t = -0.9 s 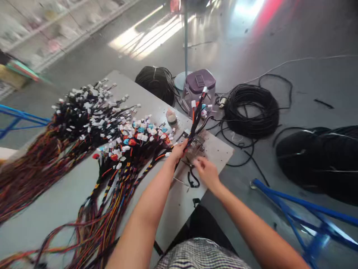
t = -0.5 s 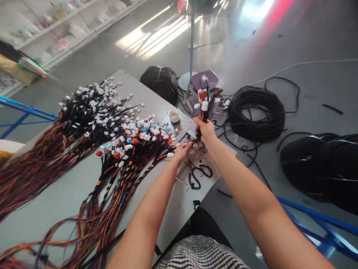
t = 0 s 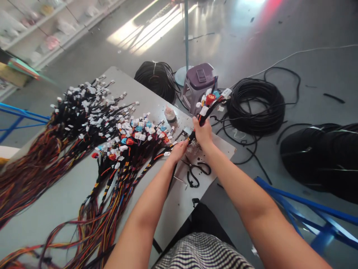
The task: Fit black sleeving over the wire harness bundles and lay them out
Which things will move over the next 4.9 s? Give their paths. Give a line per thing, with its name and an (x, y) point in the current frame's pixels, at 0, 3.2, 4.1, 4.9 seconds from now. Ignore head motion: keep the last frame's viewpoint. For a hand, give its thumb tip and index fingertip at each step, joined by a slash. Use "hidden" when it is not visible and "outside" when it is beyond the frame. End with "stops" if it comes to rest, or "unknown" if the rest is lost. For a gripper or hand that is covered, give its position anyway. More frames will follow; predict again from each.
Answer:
multicolored wire harness with connectors: hidden hidden (95, 218) (110, 218)

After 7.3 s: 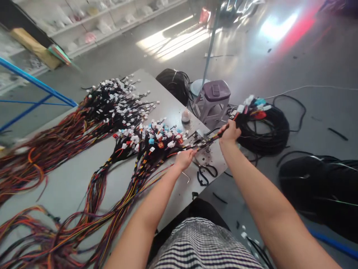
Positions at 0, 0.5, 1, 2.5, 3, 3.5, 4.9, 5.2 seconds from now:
multicolored wire harness with connectors: (162, 173) (169, 162) (170, 156) (163, 164) (163, 167) (167, 166) (156, 175) (156, 175)
thin metal hex key: (186, 177) (186, 177) (177, 174) (203, 154) (195, 143) (196, 146) stops
left hand: (196, 151)/(195, 156) (194, 144)/(194, 146) (197, 143)/(199, 143) (196, 143)/(192, 144) (193, 137)/(191, 144) (191, 136)/(191, 146) unknown
right hand: (229, 120)/(229, 125) (206, 131)/(207, 134) (185, 181)/(182, 180) (209, 154)/(206, 158) (200, 143)/(199, 147) (209, 135)/(209, 134) unknown

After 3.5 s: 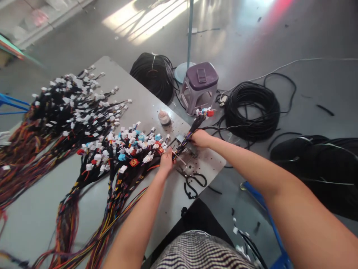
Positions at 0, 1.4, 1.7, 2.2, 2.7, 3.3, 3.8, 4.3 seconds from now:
multicolored wire harness with connectors: (154, 176) (138, 195) (138, 195) (138, 195) (138, 195) (138, 195) (138, 195) (137, 201)
long black sleeving: hidden hidden outside (187, 266) outside (204, 224) (213, 171) (197, 136)

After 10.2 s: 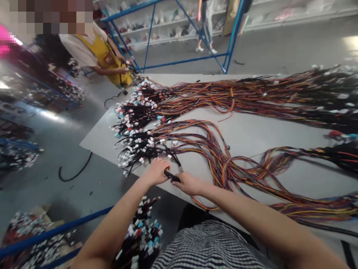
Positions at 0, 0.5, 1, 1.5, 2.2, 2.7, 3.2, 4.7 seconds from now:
multicolored wire harness with connectors: (187, 185) (168, 182) (168, 187) (158, 182) (262, 197) outside (350, 214) outside
long black sleeving: (173, 177) (173, 181) (178, 186) (165, 183) (247, 193) outside outside outside
left hand: (172, 172)/(169, 170) (165, 183)/(163, 181) (161, 190)/(164, 194) (125, 196)/(135, 199) unknown
right hand: (175, 182)/(177, 184) (166, 185)/(167, 185) (166, 191)/(166, 187) (151, 186)/(152, 182) (292, 199)/(290, 196) outside outside outside

